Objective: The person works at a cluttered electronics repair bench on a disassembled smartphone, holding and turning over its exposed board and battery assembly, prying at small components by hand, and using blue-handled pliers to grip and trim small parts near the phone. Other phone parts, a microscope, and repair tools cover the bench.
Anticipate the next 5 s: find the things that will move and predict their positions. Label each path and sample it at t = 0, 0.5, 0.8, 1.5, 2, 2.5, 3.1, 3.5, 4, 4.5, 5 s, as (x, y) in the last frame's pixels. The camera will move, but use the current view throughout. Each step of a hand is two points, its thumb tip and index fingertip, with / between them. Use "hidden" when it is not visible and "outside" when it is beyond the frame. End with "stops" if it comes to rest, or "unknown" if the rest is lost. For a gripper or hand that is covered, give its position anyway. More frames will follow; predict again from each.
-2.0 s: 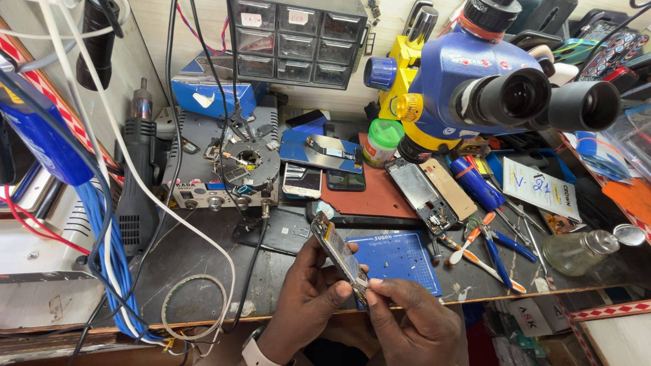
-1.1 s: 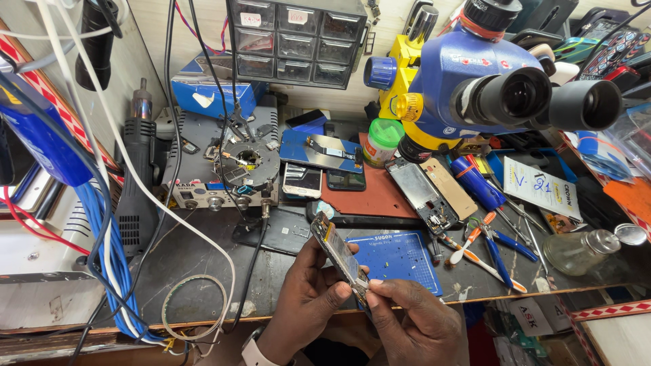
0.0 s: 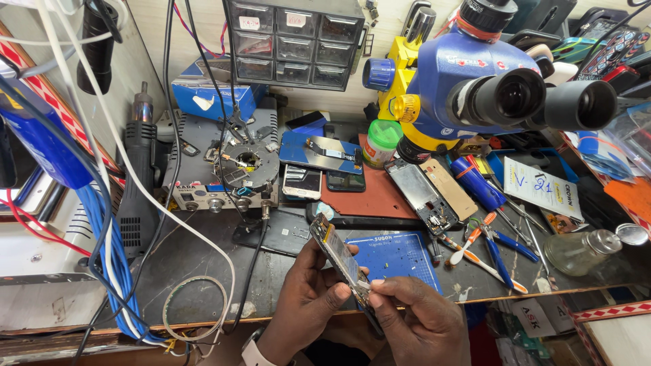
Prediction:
small silver razor blade: (363, 286) (361, 286) (361, 287) (361, 288) (361, 288) (361, 289) (361, 289) (360, 286) (364, 284) (374, 265) (361, 269)
left hand: (345, 287)/(336, 234) (345, 289)/(334, 233) (346, 288)/(335, 234) (344, 289)/(337, 236) (346, 290)/(337, 235) (345, 291)/(337, 236) (347, 291)/(338, 235) (347, 291)/(338, 236) (345, 289)/(337, 236) (322, 259)/(345, 245) (334, 266)/(324, 231)
right hand: (376, 297)/(376, 286) (373, 297)/(373, 286) (373, 295)/(373, 285) (371, 300)/(373, 288) (371, 298)/(374, 287) (373, 301)/(373, 288) (372, 299)/(374, 287) (377, 295)/(370, 284) (378, 292)/(373, 282) (380, 279)/(380, 265) (368, 279)/(374, 271)

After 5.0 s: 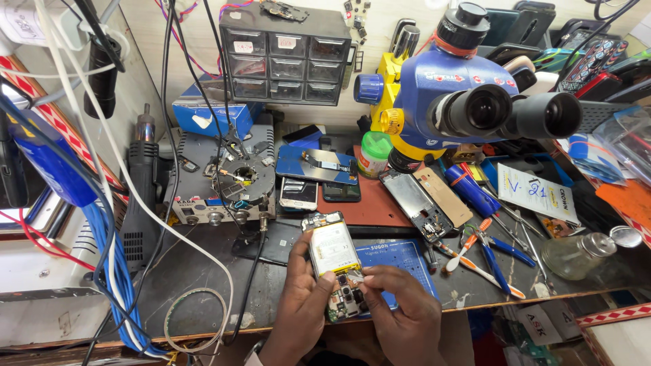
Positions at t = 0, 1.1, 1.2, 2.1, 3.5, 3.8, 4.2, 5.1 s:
small silver razor blade: (357, 278) (353, 279) (352, 280) (353, 283) (353, 283) (351, 284) (340, 288) (354, 281)
left hand: (331, 275)/(321, 241) (344, 286)/(344, 282) (343, 286)/(344, 281) (345, 287)/(346, 283) (346, 287)/(345, 282) (343, 287)/(346, 282) (338, 286)/(342, 284) (345, 287)/(342, 283)
right hand: (364, 288)/(370, 280) (360, 290)/(364, 279) (359, 291)/(363, 280) (359, 293)/(362, 283) (360, 294)/(364, 286) (358, 295)/(362, 286) (351, 300)/(352, 293) (361, 293)/(366, 284)

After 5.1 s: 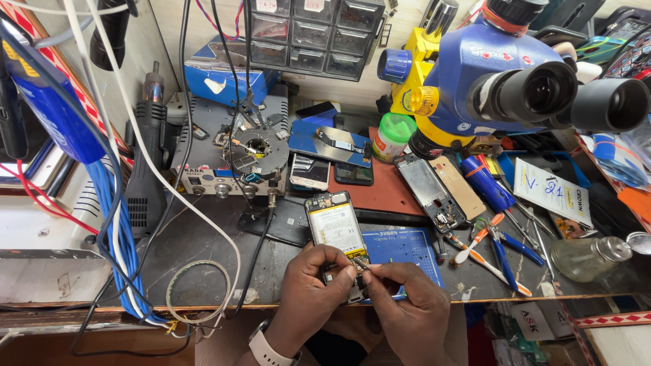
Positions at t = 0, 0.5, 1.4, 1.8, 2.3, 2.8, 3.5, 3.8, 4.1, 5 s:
disassembled smartphone with exposed board and battery: (338, 244) (339, 245) (337, 245) (337, 245) (337, 245) (337, 244) (352, 243) (356, 243) (353, 248) (359, 250)
left hand: (351, 271)/(348, 266) (348, 270)/(349, 266) (345, 271)/(348, 267) (344, 271)/(347, 268) (345, 271)/(347, 270) (341, 267)/(343, 267) (329, 257)/(345, 224) (330, 259)/(350, 219) (335, 279)/(343, 215) (365, 297)/(350, 217)
right hand: (368, 278)/(373, 270) (366, 279)/(370, 272) (364, 280)/(367, 273) (363, 280)/(367, 273) (365, 281)/(368, 274) (375, 277)/(376, 269) (382, 276)/(382, 265) stops

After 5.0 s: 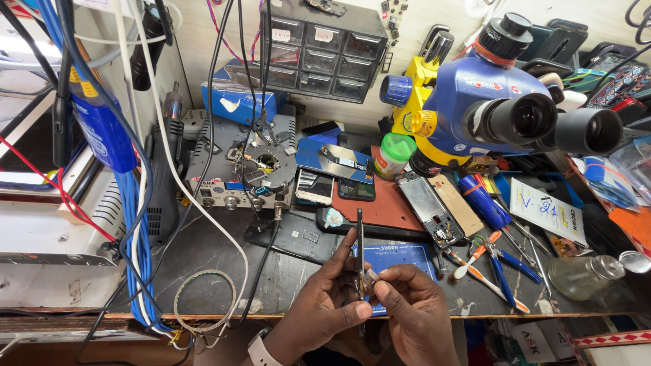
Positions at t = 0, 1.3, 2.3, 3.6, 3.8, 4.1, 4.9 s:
disassembled smartphone with exposed board and battery: (360, 264) (361, 267) (352, 273) (355, 277) (358, 279) (359, 276) (329, 257)
small silver razor blade: (372, 274) (369, 278) (363, 279) (370, 267) (372, 268) (372, 269) (458, 284)
left hand: (366, 310)/(352, 232) (360, 288)/(359, 242) (354, 290)/(342, 236) (356, 298)/(347, 236) (360, 301)/(344, 238) (365, 304)/(343, 238) (328, 264)/(319, 228)
right hand: (384, 287)/(382, 278) (377, 288)/(379, 280) (369, 292)/(371, 284) (373, 294)/(369, 281) (371, 293)/(367, 283) (368, 293)/(364, 290) (465, 290)/(464, 282)

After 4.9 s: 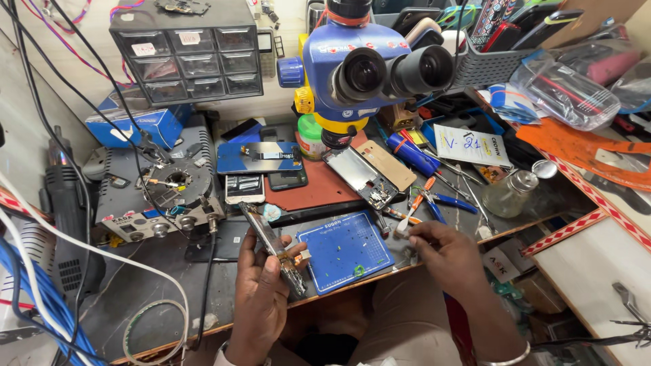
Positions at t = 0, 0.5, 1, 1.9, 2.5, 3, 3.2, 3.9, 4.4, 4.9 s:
disassembled smartphone with exposed board and battery: (275, 250) (274, 251) (280, 252) (282, 250) (286, 247) stops
left hand: (272, 258)/(260, 226) (272, 259)/(257, 226) (281, 264)/(262, 226) (283, 259)/(265, 223) (296, 267)/(267, 221) (313, 273)/(265, 222) (316, 275)/(264, 225) (320, 277)/(262, 230) stops
right hand: (413, 239)/(412, 231) (375, 262)/(377, 253) (329, 282)/(327, 276) (333, 283)/(335, 276) (329, 270)/(332, 266) (315, 255)/(304, 253) (316, 258)/(305, 257) (317, 262)/(309, 260) (319, 261)/(312, 258) (319, 260)/(313, 256)

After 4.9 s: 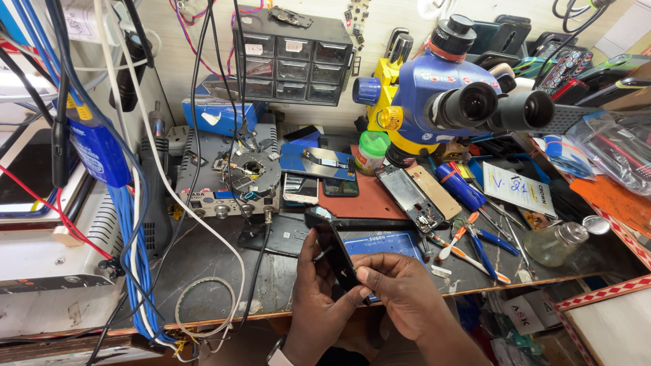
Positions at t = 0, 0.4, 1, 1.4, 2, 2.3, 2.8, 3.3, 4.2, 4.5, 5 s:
disassembled smartphone with exposed board and battery: (336, 254) (336, 255) (334, 259) (339, 258) (357, 301) (366, 295) (348, 281) (354, 283) (319, 277) (312, 270) (333, 270)
left hand: (366, 288)/(314, 230) (364, 288)/(315, 229) (365, 288)/(311, 232) (353, 283)/(316, 227) (346, 305)/(373, 280) (337, 298)/(352, 289) (347, 286)/(341, 261) (359, 293)/(349, 265) (326, 268)/(307, 234) (319, 267)/(292, 220) (337, 270)/(308, 225)
right hand: (363, 271)/(355, 267) (362, 269)/(355, 267) (358, 274)/(354, 268) (364, 273)/(352, 269) (381, 295)/(383, 247) (392, 315)/(399, 296) (360, 309)/(377, 284) (379, 291)/(382, 284) (429, 260)/(429, 255) (401, 258)/(400, 250) (437, 253)/(436, 249)

